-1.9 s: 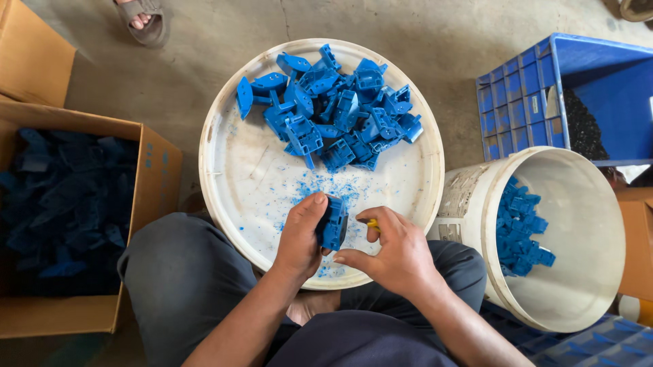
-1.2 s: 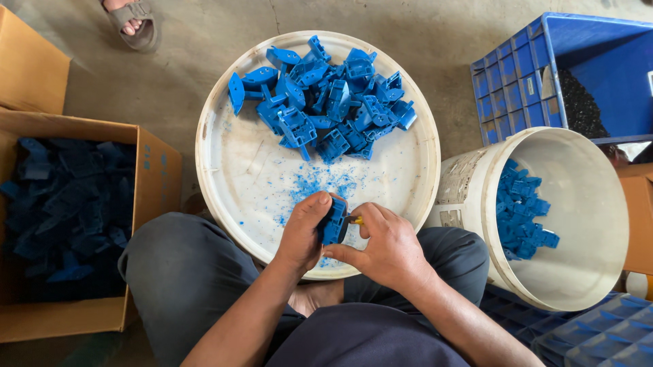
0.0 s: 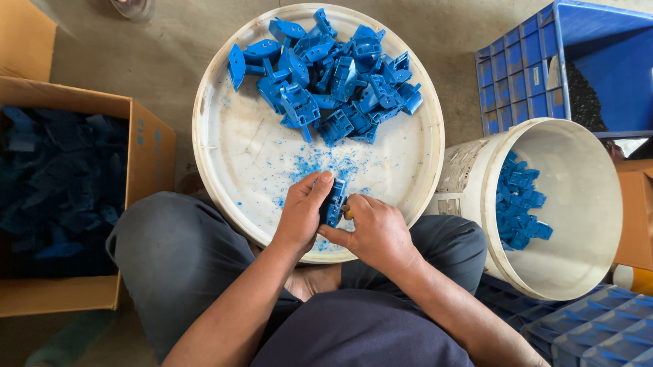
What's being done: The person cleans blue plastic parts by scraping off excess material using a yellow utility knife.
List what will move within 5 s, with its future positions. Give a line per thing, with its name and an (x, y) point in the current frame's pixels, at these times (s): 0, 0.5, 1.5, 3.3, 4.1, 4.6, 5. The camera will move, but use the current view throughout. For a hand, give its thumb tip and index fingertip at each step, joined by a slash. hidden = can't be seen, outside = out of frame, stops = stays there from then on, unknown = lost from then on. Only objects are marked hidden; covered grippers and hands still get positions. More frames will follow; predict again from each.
blue plastic part: (334, 202) (332, 196) (331, 198) (317, 201) (334, 194) (328, 200) (329, 205)
yellow utility knife: (348, 211) (347, 211) (347, 211) (350, 193) (356, 210) (359, 199) (344, 188)
left hand: (327, 174)/(334, 193) (322, 169)/(332, 184) (323, 170)/(332, 185) (327, 201)/(322, 193) (330, 182)/(322, 180) (318, 170)/(322, 180) (321, 173)/(324, 185)
right hand: (323, 231)/(351, 214) (322, 226)/(350, 214) (321, 227)/(349, 214) (342, 189)/(341, 198) (333, 213)/(355, 215) (360, 195)/(357, 199) (342, 185)/(347, 187)

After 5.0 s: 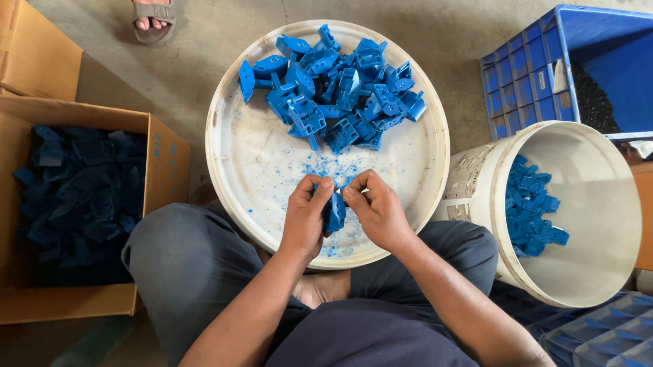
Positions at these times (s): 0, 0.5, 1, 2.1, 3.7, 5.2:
yellow utility knife: (349, 194) (353, 220) (353, 215) (354, 229) (357, 228) hidden
left hand: (325, 179)/(329, 191) (324, 177)/(326, 187) (326, 176)/(327, 188) (340, 185)/(337, 197) (315, 179)/(327, 198) unknown
right hand: (347, 191)/(353, 193) (344, 224)/(351, 225) (329, 231)/(346, 213) (330, 238)/(356, 235) (333, 237)/(354, 232) unknown

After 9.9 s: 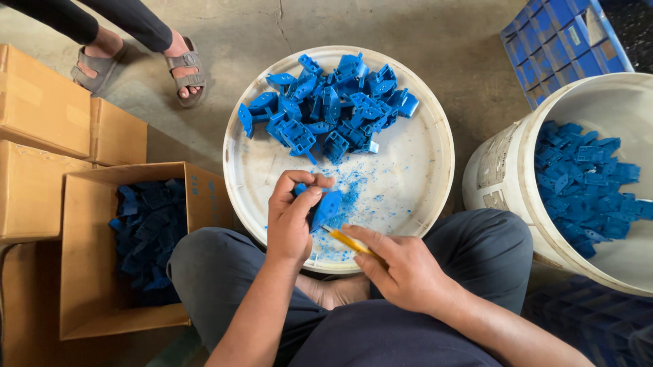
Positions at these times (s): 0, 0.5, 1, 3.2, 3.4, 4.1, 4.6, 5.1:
blue plastic part: (323, 207) (321, 205) (324, 208) (334, 214) (329, 209) (329, 226) (329, 223) (328, 216)
yellow utility knife: (349, 242) (354, 227) (356, 227) hidden (384, 228) (354, 234) (348, 233) (348, 226)
left hand: (315, 192)/(313, 186) (315, 184)/(313, 191) (316, 191)/(312, 198) (348, 233)/(337, 202) (344, 238)/(335, 202) (341, 255)/(343, 220) (345, 248)/(342, 217) (350, 236)/(342, 211)
right hand: (360, 258)/(349, 225) (364, 242)/(355, 214) (359, 243)/(348, 216) unknown

